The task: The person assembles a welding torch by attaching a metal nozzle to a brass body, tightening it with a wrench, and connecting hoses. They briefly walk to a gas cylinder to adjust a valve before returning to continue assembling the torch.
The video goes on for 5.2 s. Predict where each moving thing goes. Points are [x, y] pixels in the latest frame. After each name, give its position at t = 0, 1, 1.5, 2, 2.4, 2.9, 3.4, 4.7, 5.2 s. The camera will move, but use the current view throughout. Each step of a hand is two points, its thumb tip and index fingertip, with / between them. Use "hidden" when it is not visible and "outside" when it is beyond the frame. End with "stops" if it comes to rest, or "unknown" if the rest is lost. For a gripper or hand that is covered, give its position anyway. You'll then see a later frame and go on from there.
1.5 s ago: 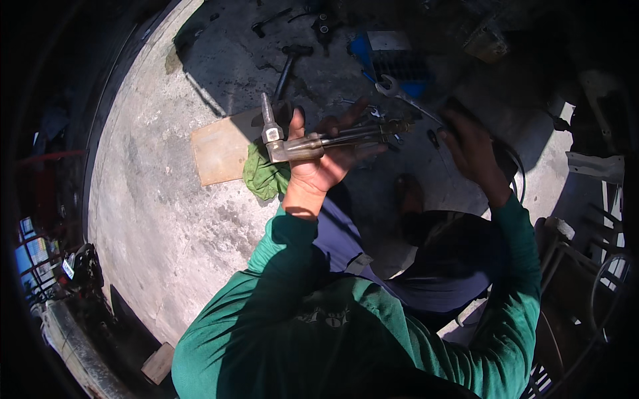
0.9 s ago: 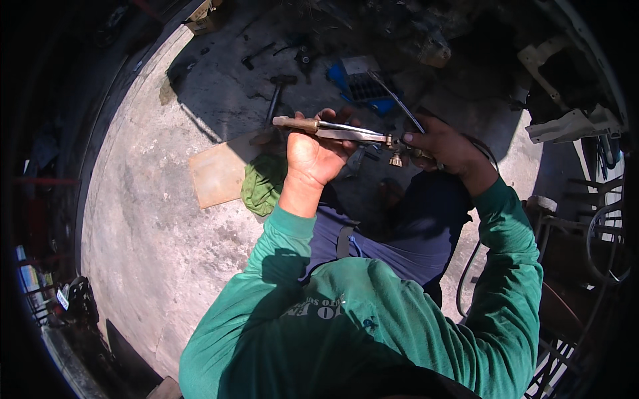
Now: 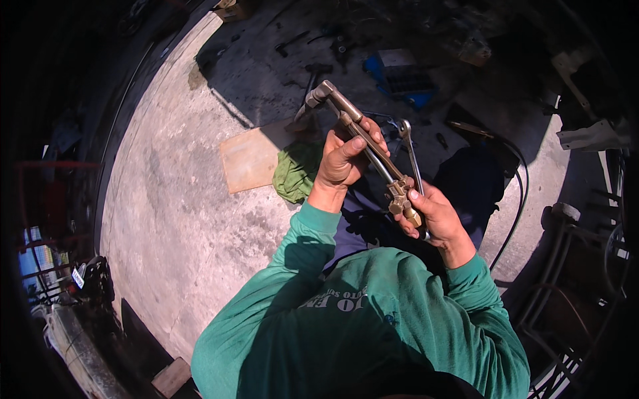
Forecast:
metal cutting torch attachment with brass valve: [371, 152] [373, 204] [367, 205] [360, 203] [353, 207] [352, 207] [346, 187] [345, 173] [348, 184]
silver combination wrench: [416, 175] [408, 191] [405, 197] [410, 174] [385, 208] [376, 212] [392, 207] [413, 168] [385, 168]
left hand: [362, 141]/[369, 125] [362, 160]/[381, 173] [355, 160]/[375, 175] [341, 159]/[364, 171] [339, 174]/[353, 177] [340, 172]/[355, 174] [326, 163]/[336, 155] [353, 166]/[358, 166] [358, 185]/[350, 176]
right hand: [414, 186]/[398, 183] [432, 197]/[428, 188] [423, 204]/[423, 197] [423, 193]/[426, 182] [376, 225]/[386, 223] [360, 240]/[366, 229] [373, 235]/[390, 222] [415, 172]/[402, 159] [395, 194]/[389, 167]

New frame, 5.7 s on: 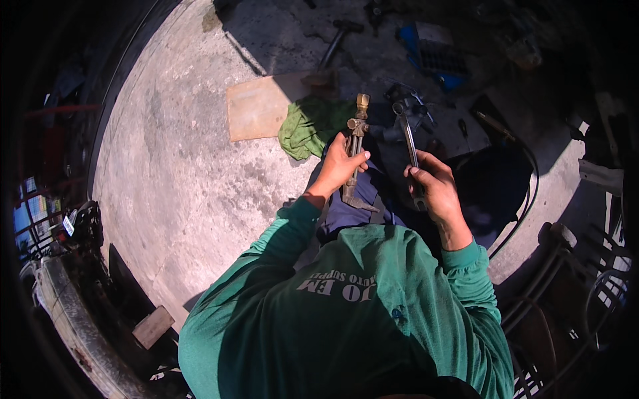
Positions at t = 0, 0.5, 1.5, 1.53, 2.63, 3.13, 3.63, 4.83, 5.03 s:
metal cutting torch attachment with brass valve: [354, 155] [353, 162] [339, 159] [338, 160] [336, 157] [341, 156] [339, 158] [350, 128] [354, 128]
silver combination wrench: [411, 152] [376, 165] [350, 169] [351, 170] [363, 166] [358, 165] [353, 167] [403, 147] [403, 151]
left hand: [368, 151]/[360, 143] [346, 143]/[352, 148] [333, 137]/[344, 143] [333, 137]/[345, 144] [326, 135]/[338, 140] [332, 136]/[343, 141] [330, 141]/[340, 148] [361, 115]/[353, 111] [366, 116]/[354, 114]
right hand: [413, 171]/[407, 154] [375, 175]/[368, 163] [350, 191]/[354, 172] [351, 191]/[354, 173] [360, 169]/[351, 152] [351, 182]/[356, 155] [345, 182]/[354, 176] [403, 148]/[398, 149] [402, 154]/[397, 153]

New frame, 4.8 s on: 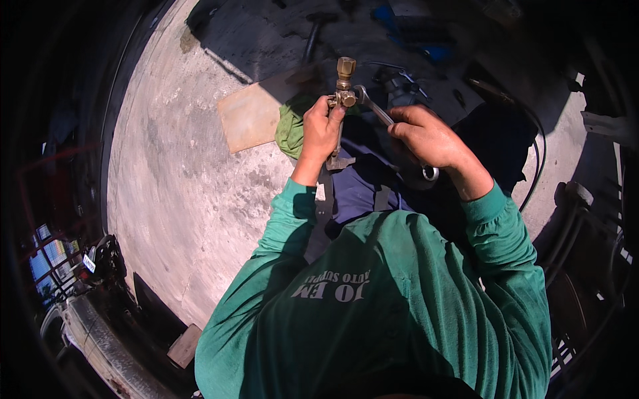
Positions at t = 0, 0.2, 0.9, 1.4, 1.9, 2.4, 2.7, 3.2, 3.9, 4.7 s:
metal cutting torch attachment with brass valve: [338, 120] [342, 119] [346, 116] [373, 114] [359, 31] [365, 24] [352, 30] [351, 37] [366, 22] [362, 30]
silver combination wrench: [393, 129] [393, 133] [368, 95] [374, 19] [383, 12] [385, 19] [387, 8] [402, 13] [393, 37] [408, 4]
left hand: [345, 104]/[338, 102] [350, 105]/[340, 105] [323, 76]/[352, 92] [378, 78]/[380, 93] [344, 3]/[350, 12] outside/[365, 11] [346, 7]/[364, 21] [357, 13]/[362, 23] [369, 5]/[361, 2] [362, 5]/[374, 19]
right hand: [393, 130]/[388, 132] [392, 136]/[388, 136] [380, 117]/[371, 89] [386, 14]/[377, 8] [377, 5]/[372, 15] [379, 6]/[376, 20] [376, 9]/[380, 11] [392, 14]/[390, 14] [391, 10]/[379, 16] [399, 9]/[395, 6]

